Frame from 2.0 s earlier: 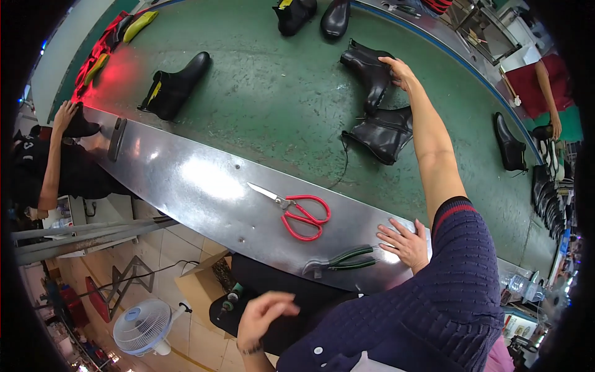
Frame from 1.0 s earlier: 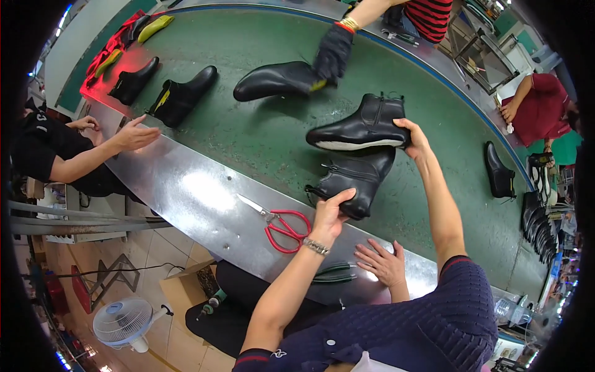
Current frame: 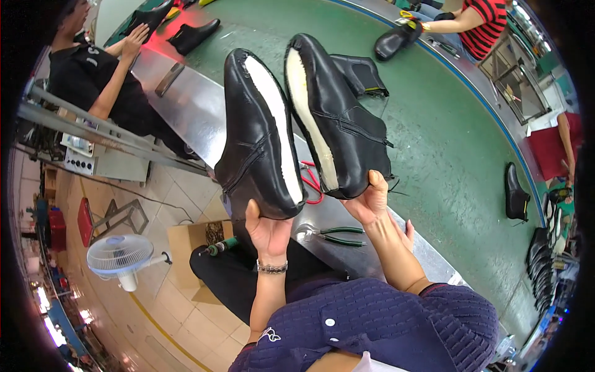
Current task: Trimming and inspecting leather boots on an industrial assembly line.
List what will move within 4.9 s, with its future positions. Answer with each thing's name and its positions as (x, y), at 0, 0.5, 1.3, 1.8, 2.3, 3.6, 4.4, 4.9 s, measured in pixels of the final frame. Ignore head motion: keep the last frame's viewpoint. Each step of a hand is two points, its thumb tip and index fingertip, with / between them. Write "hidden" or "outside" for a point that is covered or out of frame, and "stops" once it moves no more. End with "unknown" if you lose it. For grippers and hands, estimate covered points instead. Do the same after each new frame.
black zippered ankle boot: (337, 119) (332, 125) (440, 153) (436, 145) stops
black zippered ankle boot: (258, 138) (258, 147) (294, 158) (376, 187) (401, 138) (410, 154) stops
black boot on yellow last: (192, 37) (192, 37) (192, 37) (192, 37) (192, 37) (192, 37) (232, 52) (222, 65)
left hand: (242, 205)/(257, 178) (254, 203)/(263, 177) (255, 207)/(271, 189) (305, 191)/(334, 188) (253, 214)/(271, 201) (261, 157)/(243, 145) (264, 151)/(245, 141) (270, 153)/(253, 139)
right hand: (372, 172)/(342, 151) (360, 178)/(341, 155) (457, 170)/(454, 172) (431, 164)/(432, 149) (390, 172)/(413, 150) (207, 74)/(210, 57) (208, 63)/(216, 56) (232, 44)/(241, 45)

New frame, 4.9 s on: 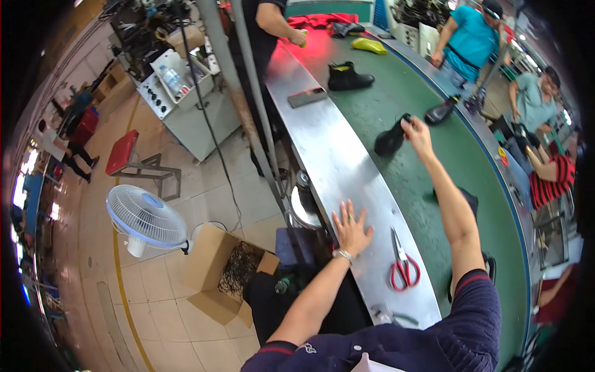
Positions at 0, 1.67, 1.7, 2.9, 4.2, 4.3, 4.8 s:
black boot on yellow last: (392, 138) (424, 268) (422, 270) (385, 272) (276, 329) (260, 338) (283, 340)
left hand: (372, 229)/(362, 208) (413, 277)/(399, 240) (415, 271)/(404, 242) (371, 296)/(370, 254) (226, 321)/(247, 302) (212, 327)/(228, 309) (261, 310)/(275, 301)
right hand: (402, 121)/(405, 127) (432, 265)/(441, 262) (432, 270)/(441, 265) (375, 302)/(396, 263) (400, 295)/(400, 288) (398, 306)/(403, 295) (397, 318)/(398, 306)

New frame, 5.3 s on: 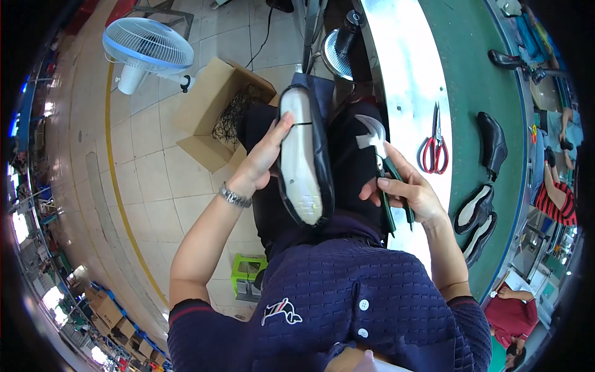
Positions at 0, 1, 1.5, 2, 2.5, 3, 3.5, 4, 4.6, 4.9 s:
black boot on yellow last: (304, 156) (327, 168) (324, 168) (317, 162) (309, 157) (310, 163) (316, 153) (313, 154) (310, 156) (307, 154)
green-handled lasting pliers: (383, 167) (332, 121) (320, 79) (306, 96) (402, 88) (409, 103) stops
red-handled scissors: (435, 144) (435, 144) (435, 144) (435, 144) (435, 144) (433, 151) (365, 180) (328, 188) (442, 167) (438, 181)
left hand: (293, 116)/(299, 122) (302, 108)/(305, 94) (302, 103)/(303, 91) (295, 104)/(296, 87) (309, 89)/(312, 89) (291, 138)/(275, 105) (287, 133)/(290, 128) (290, 142)/(288, 138) (226, 140)/(212, 134) (293, 167)/(283, 174)
right hand: (380, 182)/(375, 141) (340, 146)/(334, 109) (336, 120)/(322, 70) (330, 121)/(309, 73) (392, 101)/(406, 77) (431, 165)/(441, 161) (390, 210)/(360, 197) (333, 190)/(334, 216) (422, 169)/(434, 171) (427, 182)/(438, 179)

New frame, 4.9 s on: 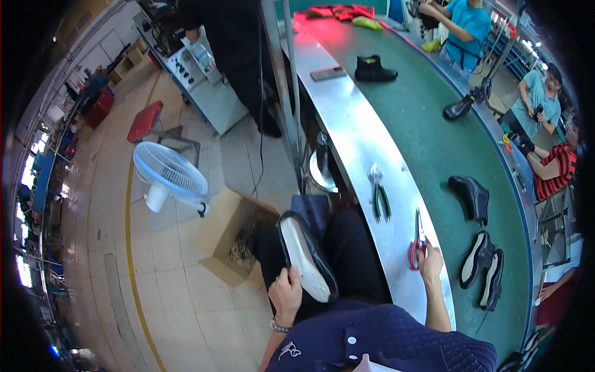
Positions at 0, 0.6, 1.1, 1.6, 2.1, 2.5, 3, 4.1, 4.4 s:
black boot on yellow last: (307, 258) (332, 204) (333, 199) (331, 202) (328, 210) (324, 210) (327, 207) stops
green-handled lasting pliers: (378, 192) (380, 185) (388, 212) (374, 216) (356, 206) (359, 182) (356, 189) (357, 217) (357, 214)
left hand: (296, 268)/(290, 276) (339, 202)/(328, 179) (330, 177)/(321, 183) (335, 194)/(322, 184) (336, 224)/(328, 192) (335, 222)/(330, 196) (335, 220)/(330, 196) (326, 200)/(321, 181) (327, 221)/(321, 195)
right hand: (419, 249)/(428, 242) (375, 198)/(387, 185) (387, 215)/(385, 201) (372, 224)/(372, 201) (361, 220)/(356, 194) (366, 192)/(357, 167) (360, 194)/(356, 171) (356, 220)/(346, 209) (356, 221)/(349, 205)

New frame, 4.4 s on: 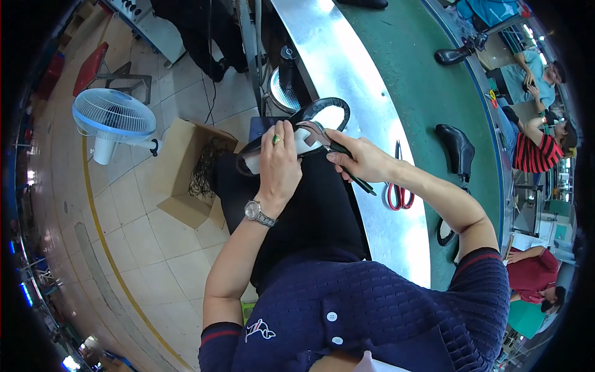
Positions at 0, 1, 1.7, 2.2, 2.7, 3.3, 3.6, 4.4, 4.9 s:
black boot on yellow last: (296, 136) (290, 132) (297, 134) (298, 134) (284, 116) (284, 130) (288, 114) (290, 127) (292, 135)
green-handled lasting pliers: (333, 147) (302, 130) (297, 134) (301, 133) (285, 12) outside (313, 148) (290, 166) (292, 177)
left hand: (293, 154)/(285, 122) (293, 151)/(293, 138) (284, 163)/(276, 136) (281, 162)/(273, 138) (284, 148)/(262, 127) (273, 151)/(263, 136) (265, 133)/(260, 126) (268, 155)/(265, 129) (270, 162)/(265, 136)
right hand: (330, 155)/(321, 135) (318, 146)/(304, 110) (311, 155)/(304, 116) (307, 157)/(305, 122) outside outside (317, 156)/(306, 134) (291, 186)/(294, 158) (292, 192)/(294, 164)

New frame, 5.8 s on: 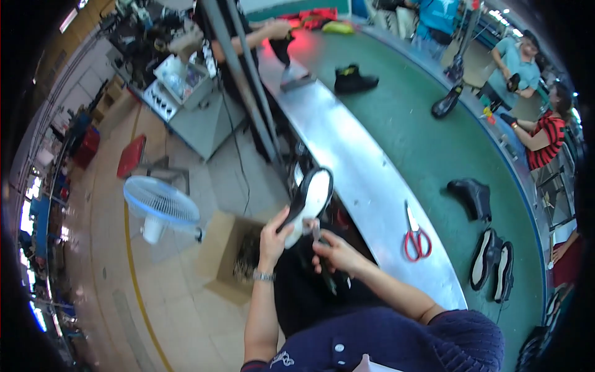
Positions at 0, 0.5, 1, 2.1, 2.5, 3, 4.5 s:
black boot on yellow last: (308, 206) (304, 202) (305, 205) (307, 209) (310, 208) (293, 263) (293, 265)
green-handled lasting pliers: (321, 249) (317, 245) (324, 248) (299, 194) (299, 216) (322, 249) (262, 241)
left hand: (292, 227)/(287, 209) (287, 224)/(283, 207) (288, 225)/(284, 209) (295, 241)/(285, 219) (295, 241)/(287, 217) (294, 275)/(273, 260) (283, 260)/(278, 243)
right hand: (313, 244)/(309, 237) (310, 242)/(306, 238) (317, 249)/(310, 239) (315, 220)/(303, 187) (312, 229)/(301, 198) (335, 260)/(322, 233) (279, 242)/(248, 232)

